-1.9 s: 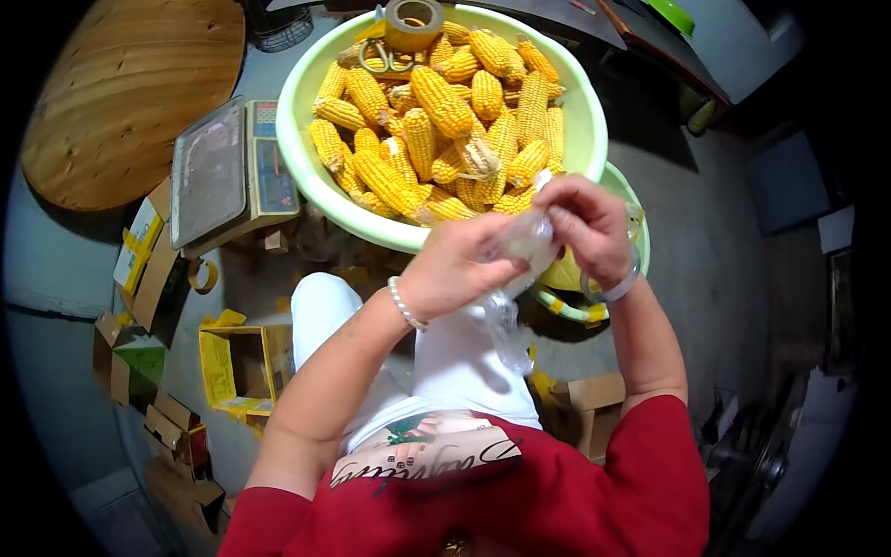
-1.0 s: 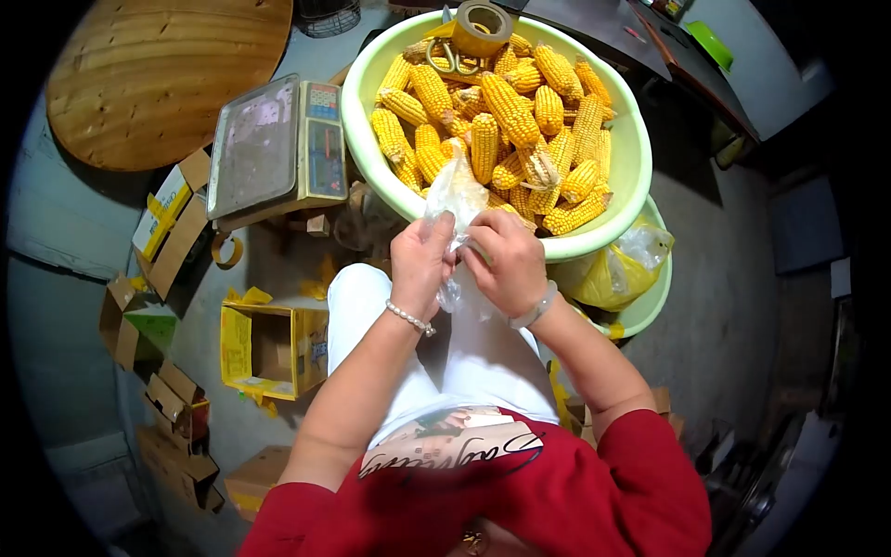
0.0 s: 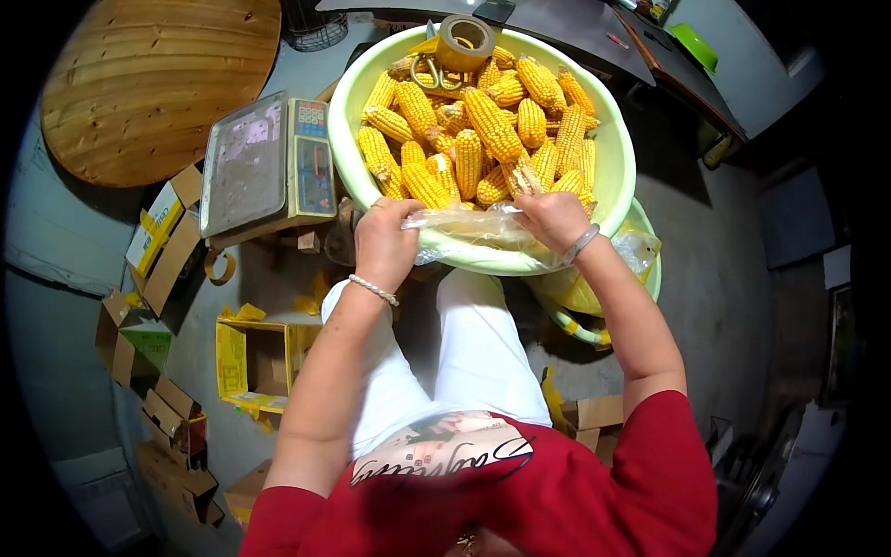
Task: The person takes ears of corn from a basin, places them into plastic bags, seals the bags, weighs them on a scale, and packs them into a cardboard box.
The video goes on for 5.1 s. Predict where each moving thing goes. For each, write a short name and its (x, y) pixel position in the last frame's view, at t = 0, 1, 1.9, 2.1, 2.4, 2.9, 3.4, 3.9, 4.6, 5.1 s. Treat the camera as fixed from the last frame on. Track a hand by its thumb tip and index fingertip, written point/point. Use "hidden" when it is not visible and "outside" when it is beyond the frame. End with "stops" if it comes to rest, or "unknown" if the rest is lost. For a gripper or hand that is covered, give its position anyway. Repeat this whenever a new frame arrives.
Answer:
clear plastic bag: (476, 234) (513, 218) (511, 215) (515, 215) (497, 226) (474, 203) (477, 208) (456, 172) (440, 162) (451, 163)
yellow ear of corn: (491, 124) (491, 124) (526, 98) (542, 104) (491, 202) (483, 216) (485, 225) (453, 198) (428, 158) (445, 162)
left hand: (407, 225)/(418, 204) (475, 201)/(459, 207) (472, 194)/(460, 203) (470, 191)/(461, 203) (461, 179)/(466, 181) (446, 169)/(445, 178) (439, 170)/(437, 177) (404, 117)/(403, 128) (373, 130)/(368, 131) (418, 132)/(416, 123)
right hand: (522, 216)/(524, 212) (542, 194)/(536, 190) (516, 102)/(524, 91) (554, 127)/(529, 94) (515, 233)/(489, 185) (505, 237)/(488, 196) (520, 242)/(511, 219) (525, 154)/(519, 150) (529, 157)/(519, 159) (502, 133)/(490, 132)

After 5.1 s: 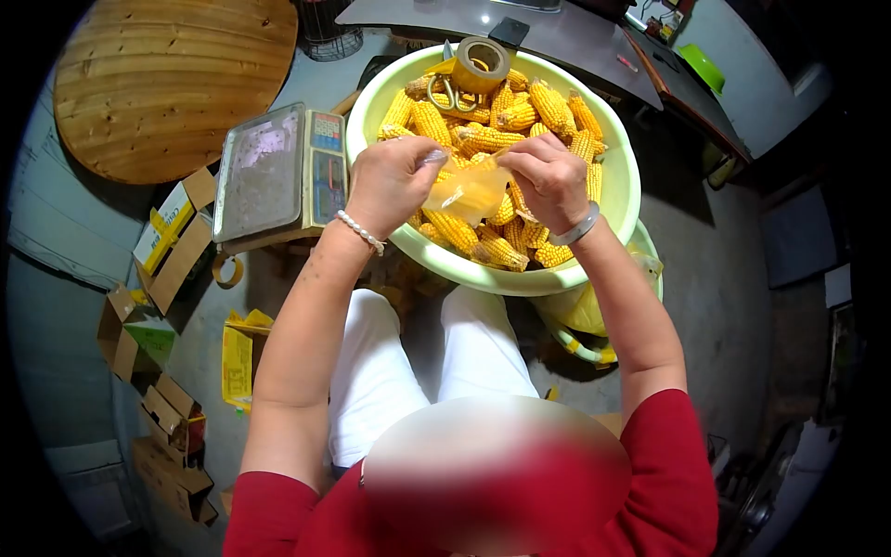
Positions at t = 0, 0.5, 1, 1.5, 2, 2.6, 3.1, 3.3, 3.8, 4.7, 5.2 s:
clear plastic bag: (468, 189) (471, 205) (469, 191) (461, 161) (481, 221) (493, 225) (507, 243) (500, 240) (490, 220) (249, 179) (250, 165)
yellow ear of corn: (462, 188) (469, 205) (460, 204) (457, 184) (475, 208) (487, 223) (495, 249) (490, 250) (495, 240) (264, 185) (274, 164)
left hand: (439, 159)/(437, 149) (476, 172)/(481, 154) (464, 162)/(468, 152) (394, 115)/(411, 115) (397, 213)/(407, 211) (457, 209)/(457, 203) (495, 225)/(497, 196) (474, 261)/(483, 202) (473, 218)/(480, 212) (239, 151)/(247, 162) (239, 164)/(240, 176)
right hand: (517, 163)/(506, 162) (465, 176)/(459, 162) (471, 160)/(463, 147) (554, 120)/(546, 119) (567, 256)/(568, 261) (529, 238)/(503, 202) (496, 219)/(492, 211) (500, 217)/(494, 208) (534, 176)/(528, 167) (543, 238)/(542, 234) (542, 236)/(542, 234)

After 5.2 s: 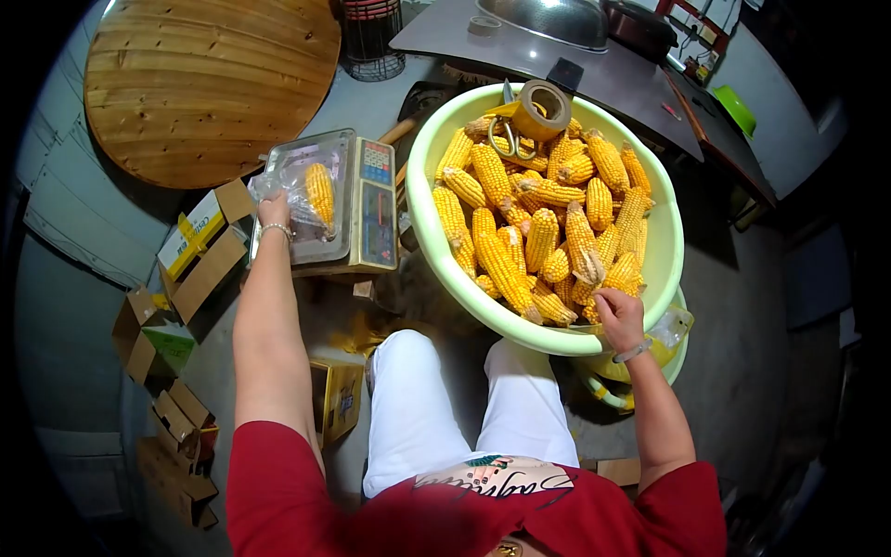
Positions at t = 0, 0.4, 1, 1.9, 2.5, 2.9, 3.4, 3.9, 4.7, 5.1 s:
left hand: (284, 187)/(283, 200) (327, 207)/(307, 199) (318, 196)/(311, 206) (289, 211)/(288, 225) (344, 286)/(348, 289) (417, 327)/(418, 329) (426, 336)/(424, 331) (422, 334)/(422, 332) (283, 241)/(261, 223) (271, 209)/(259, 231)

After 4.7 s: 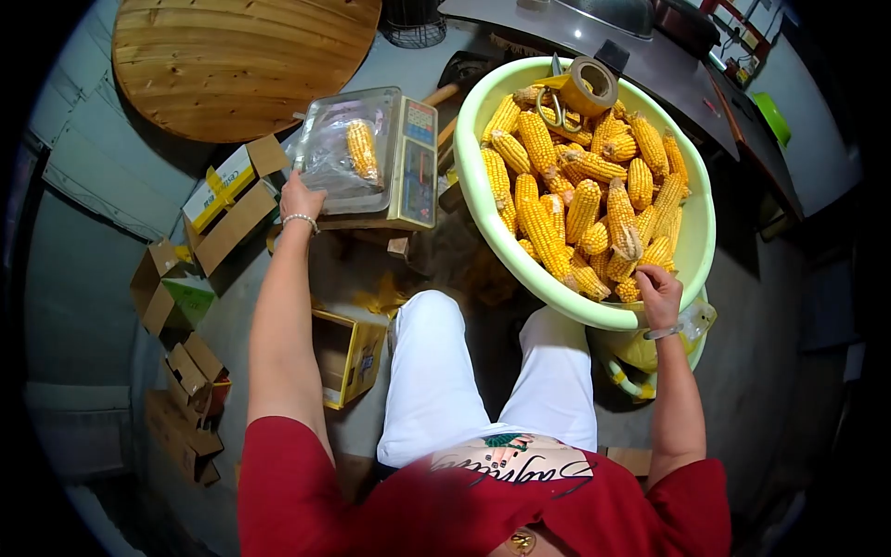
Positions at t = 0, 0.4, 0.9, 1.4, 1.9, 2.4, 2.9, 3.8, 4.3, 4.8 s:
clear plastic bag: (344, 152) (344, 152) (343, 148) (346, 142) (431, 104) (634, 260) (636, 276) (635, 275) (627, 300) (633, 295)
yellow ear of corn: (362, 149) (362, 149) (361, 149) (364, 150) (437, 125) (593, 280) (615, 291) (618, 288) (614, 299) (616, 302)
left hand: (321, 190)/(299, 172) (310, 158)/(295, 181) (320, 112)/(294, 140) (318, 116)/(321, 121) (420, 60)/(420, 60) (653, 243)/(653, 236) (636, 290)/(633, 243) (643, 243)/(633, 238) (686, 268)/(675, 259) (635, 291)/(647, 261)
right hand: (638, 274)/(637, 270) (638, 274)/(637, 271) (638, 275)/(637, 271) (638, 275)/(637, 273) (638, 273)/(638, 269) (629, 278)/(651, 228) (653, 283)/(643, 272) (676, 250)/(666, 252) (646, 286)/(644, 283) (664, 267)/(643, 272)

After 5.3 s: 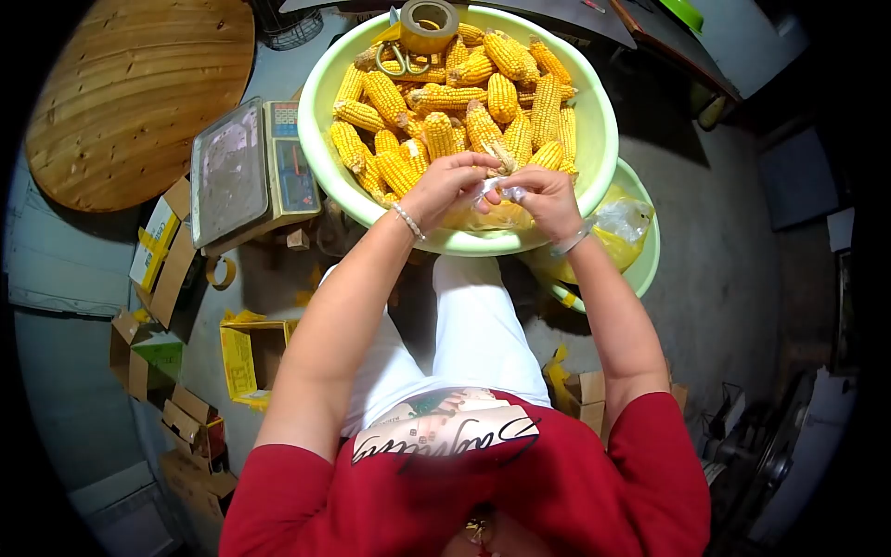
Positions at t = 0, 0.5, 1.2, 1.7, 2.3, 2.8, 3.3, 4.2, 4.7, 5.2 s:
clear plastic bag: (493, 209) (485, 215) (497, 209) (502, 201) (256, 242) (243, 372) (287, 371) hidden hidden (294, 355)
yellow ear of corn: (490, 217) (488, 213) (492, 218) (504, 217) (262, 248) (247, 372) (291, 373) hidden hidden hidden
left hand: (483, 183)/(498, 170) (484, 190)/(487, 191) (500, 173)/(503, 158) (505, 201)/(504, 206) (241, 198)/(249, 188) (218, 351)/(219, 344) (271, 351)/(274, 354) (306, 350)/(304, 354) (310, 358)/(315, 359) (291, 358)/(294, 356)
right hand: (507, 192)/(501, 183) (501, 200)/(489, 189) (499, 185)/(490, 174) (520, 178)/(514, 168) (527, 193)/(522, 189) (526, 188)/(523, 183) (537, 187)/(533, 181) (547, 185)/(545, 180) stops

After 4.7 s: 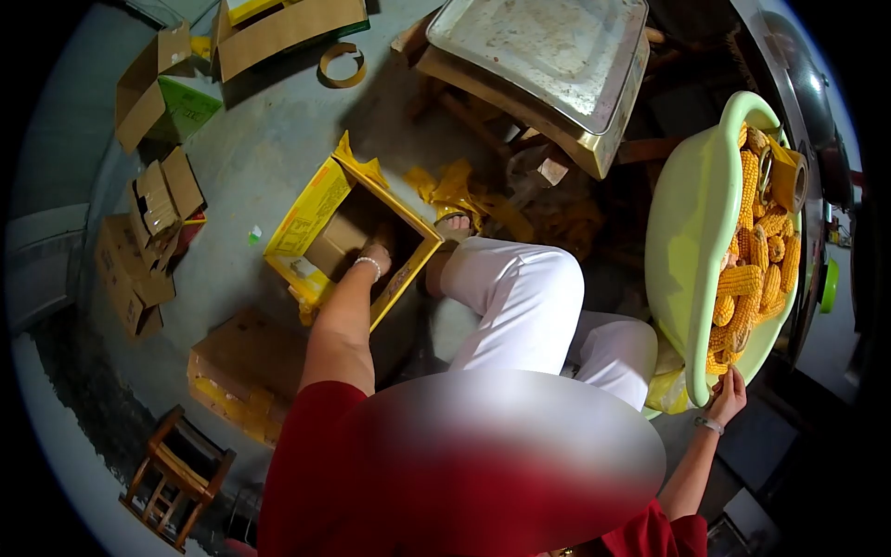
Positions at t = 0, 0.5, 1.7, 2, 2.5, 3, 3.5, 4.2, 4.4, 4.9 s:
clear plastic bag: hidden (374, 243) (353, 241) (354, 245) (356, 244) (353, 246) stops
left hand: (385, 256)/(388, 258) (370, 245)/(373, 244) (362, 253)/(362, 251) (369, 265)/(368, 265) (380, 276)/(379, 275) (369, 283)/(366, 274) (390, 254)/(381, 251) (405, 295)/(400, 268) (535, 341)/(554, 320) unknown
right hand: (730, 371)/(730, 364) (728, 371)/(728, 365) (729, 368)/(727, 365) (728, 369)/(727, 366) (728, 369)/(727, 366) (727, 369)/(726, 364) (725, 364)/(725, 361) (723, 368)/(723, 364) (724, 371)/(724, 366) (732, 406)/(734, 399)

